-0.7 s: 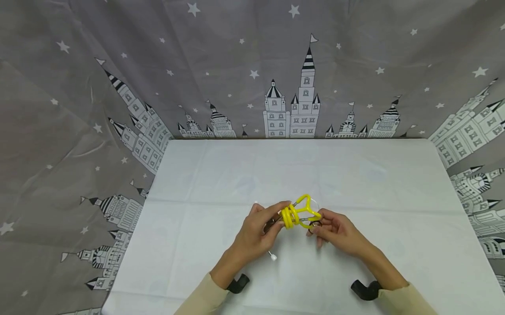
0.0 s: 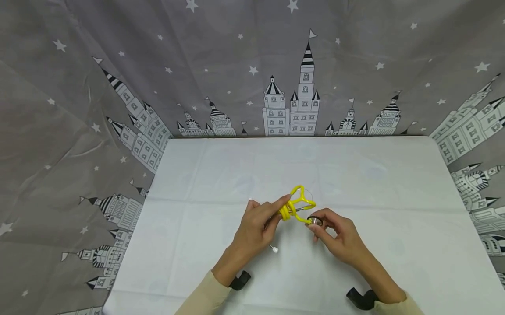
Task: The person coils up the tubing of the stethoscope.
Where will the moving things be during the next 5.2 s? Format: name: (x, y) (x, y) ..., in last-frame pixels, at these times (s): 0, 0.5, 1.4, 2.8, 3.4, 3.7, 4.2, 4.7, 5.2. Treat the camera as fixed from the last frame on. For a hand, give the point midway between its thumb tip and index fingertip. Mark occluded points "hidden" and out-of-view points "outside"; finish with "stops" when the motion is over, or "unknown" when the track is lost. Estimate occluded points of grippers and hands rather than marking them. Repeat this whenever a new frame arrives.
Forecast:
yellow stethoscope: (290, 210) (289, 212) (292, 213) (294, 219) (295, 222) (294, 221) (294, 215) (299, 211) (301, 213)
left hand: (276, 206) (274, 207) (279, 211) (282, 217) (283, 219) (283, 217) (280, 212) (276, 207) (278, 208)
right hand: (300, 225) (297, 223) (304, 221) (304, 220) (306, 220) (306, 221) (308, 219) (315, 217) (315, 220)

